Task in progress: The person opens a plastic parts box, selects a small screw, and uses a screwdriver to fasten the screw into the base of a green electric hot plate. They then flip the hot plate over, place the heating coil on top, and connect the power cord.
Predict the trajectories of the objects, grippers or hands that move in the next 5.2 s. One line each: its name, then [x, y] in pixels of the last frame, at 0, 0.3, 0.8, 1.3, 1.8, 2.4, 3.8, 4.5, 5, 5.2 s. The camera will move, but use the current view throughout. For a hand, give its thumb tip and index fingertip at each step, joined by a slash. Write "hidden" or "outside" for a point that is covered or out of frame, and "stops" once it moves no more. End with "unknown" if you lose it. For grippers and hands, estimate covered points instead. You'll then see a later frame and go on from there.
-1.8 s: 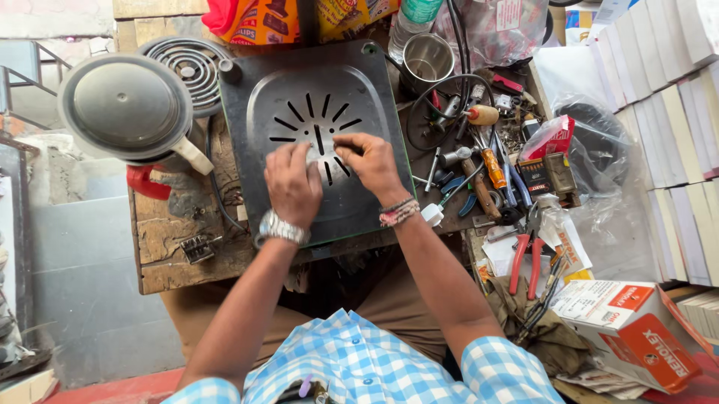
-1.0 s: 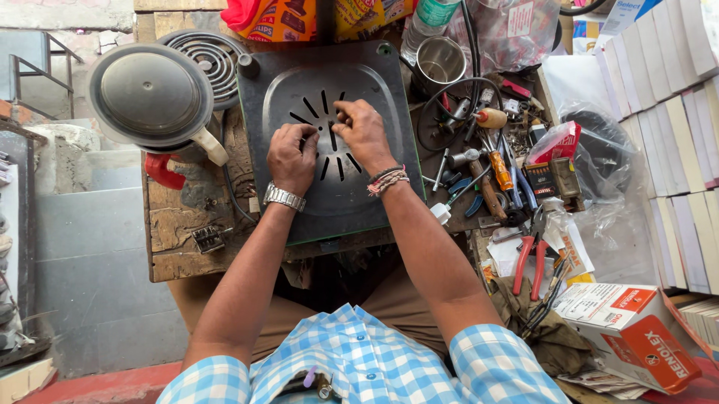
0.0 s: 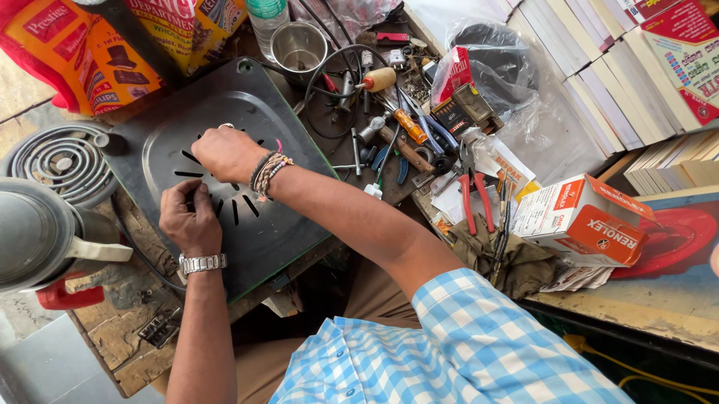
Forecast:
red and clear plastic wrapper: [452, 75] [452, 75] [452, 75] [452, 75] [452, 73] [452, 64] [445, 273] [448, 281] stops
right hand: [218, 162]/[213, 159] [217, 165]/[213, 159] [220, 171]/[212, 158] [272, 143]/[269, 139] [456, 94]/[457, 83] [432, 80]/[459, 57] [444, 293]/[443, 274] [542, 389]/outside [507, 346]/[511, 341] [508, 282]/[505, 275]

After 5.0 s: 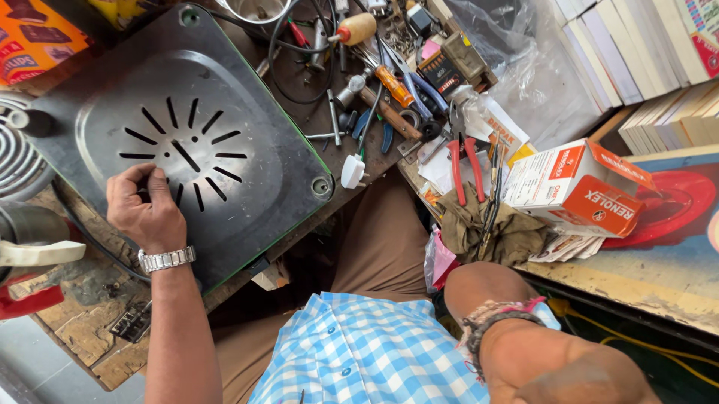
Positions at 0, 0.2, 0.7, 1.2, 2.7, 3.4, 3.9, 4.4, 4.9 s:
white three-pin plug: [353, 172] [353, 172] [353, 172] [353, 172] [353, 172] [371, 140] [352, 128] stops
grey ribbed round coupler: hidden hidden hidden hidden [368, 68] [337, 112] stops
black round knob: hidden hidden hidden hidden hidden hidden [393, 141] [393, 141] [383, 129]
right hand: [508, 374]/[513, 370] [509, 290]/[505, 281] [350, 193]/[357, 145] [371, 126]/[370, 115] [378, 71]/[374, 63] [369, 155]/[362, 139] [391, 155]/[394, 134] [396, 129]/[397, 115] [379, 138]/[380, 119]

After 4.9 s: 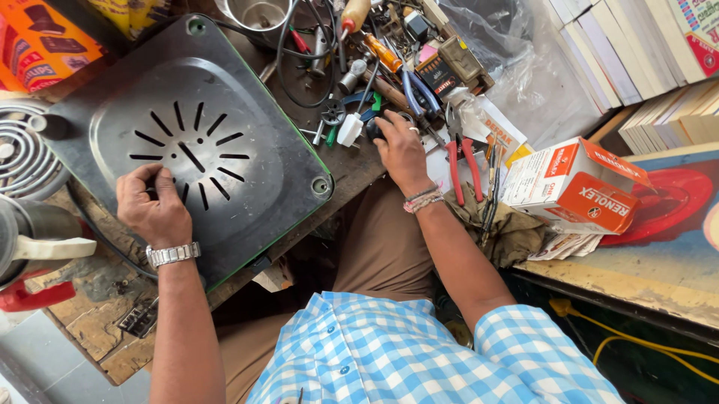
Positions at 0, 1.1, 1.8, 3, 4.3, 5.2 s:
black round knob: [375, 128] [362, 41] hidden hidden hidden hidden
left hand: [162, 171]/[159, 169] [166, 168]/[162, 168] [166, 169]/[163, 168] [206, 184]/[237, 162] [409, 242]/[405, 230] [402, 211]/[387, 198]
right hand: [379, 140]/[379, 122] [372, 68]/[374, 46] [373, 88]/[373, 83] [250, 240]/[230, 216] outside outside

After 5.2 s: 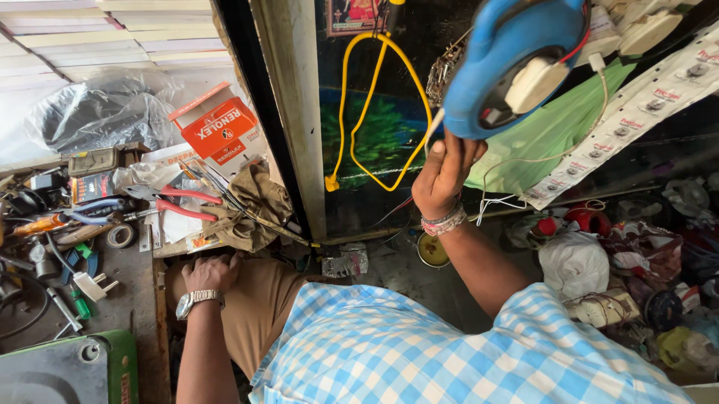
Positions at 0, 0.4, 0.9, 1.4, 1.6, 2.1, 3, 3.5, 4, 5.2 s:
blue extension cord reel: [517, 62] [583, 72] [571, 70] [566, 66] [562, 69] [560, 67] [556, 63] [571, 66] [512, 87] hidden
magnet covered in screws: [445, 73] [445, 73] [445, 73] [445, 73] [445, 73] [467, 72] [458, 87] [466, 69] hidden hidden
left hand: [238, 254]/[227, 261] [238, 255]/[229, 257] [238, 254]/[230, 258] [238, 254]/[228, 256] [238, 254]/[229, 257] [239, 254]/[230, 259] [240, 255]/[230, 259] [240, 255]/[230, 258] [241, 255]/[231, 260] [248, 277]/[236, 270]
right hand: [438, 145]/[449, 120] [484, 133]/[535, 110] [462, 121]/[510, 103] [451, 123]/[517, 106] [442, 125]/[519, 104] [425, 93]/[519, 82] [493, 107]/[483, 80] [500, 86]/[512, 54] [487, 70]/[506, 42] [365, 174]/[370, 166]

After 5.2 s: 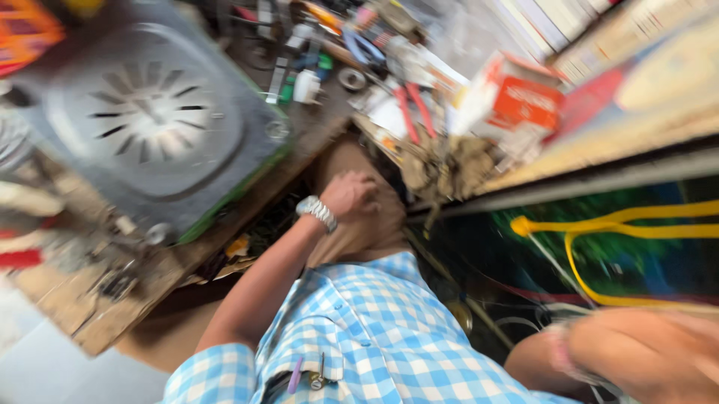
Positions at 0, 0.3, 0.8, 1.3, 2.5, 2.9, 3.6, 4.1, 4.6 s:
small metal screw: hidden [275, 159] [143, 89] [151, 90] [186, 99] [146, 89] [141, 92] [142, 95] [148, 92]
left hand: [376, 202]/[372, 187] [187, 139]/[174, 134] [182, 117]/[121, 93] [182, 117]/[122, 93] [182, 114]/[127, 89] stops
right hand: [643, 292]/[664, 297] [286, 159]/[283, 154] [146, 85]/[141, 79] [154, 84]/[145, 76] [188, 95]/[189, 88] [140, 79]/[140, 60] [146, 94]/[141, 82] [141, 95]/[150, 86] [171, 88]/[152, 82]

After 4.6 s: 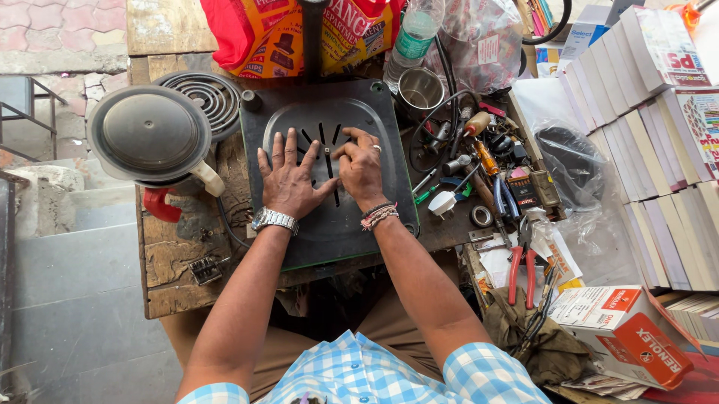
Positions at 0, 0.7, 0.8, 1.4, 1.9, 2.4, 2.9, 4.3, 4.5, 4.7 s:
right hand: [345, 156]/[335, 146] [324, 154]/[328, 143] [323, 153]/[328, 144] [326, 146]/[334, 149] [324, 145]/[333, 149] [323, 151]/[332, 142] stops

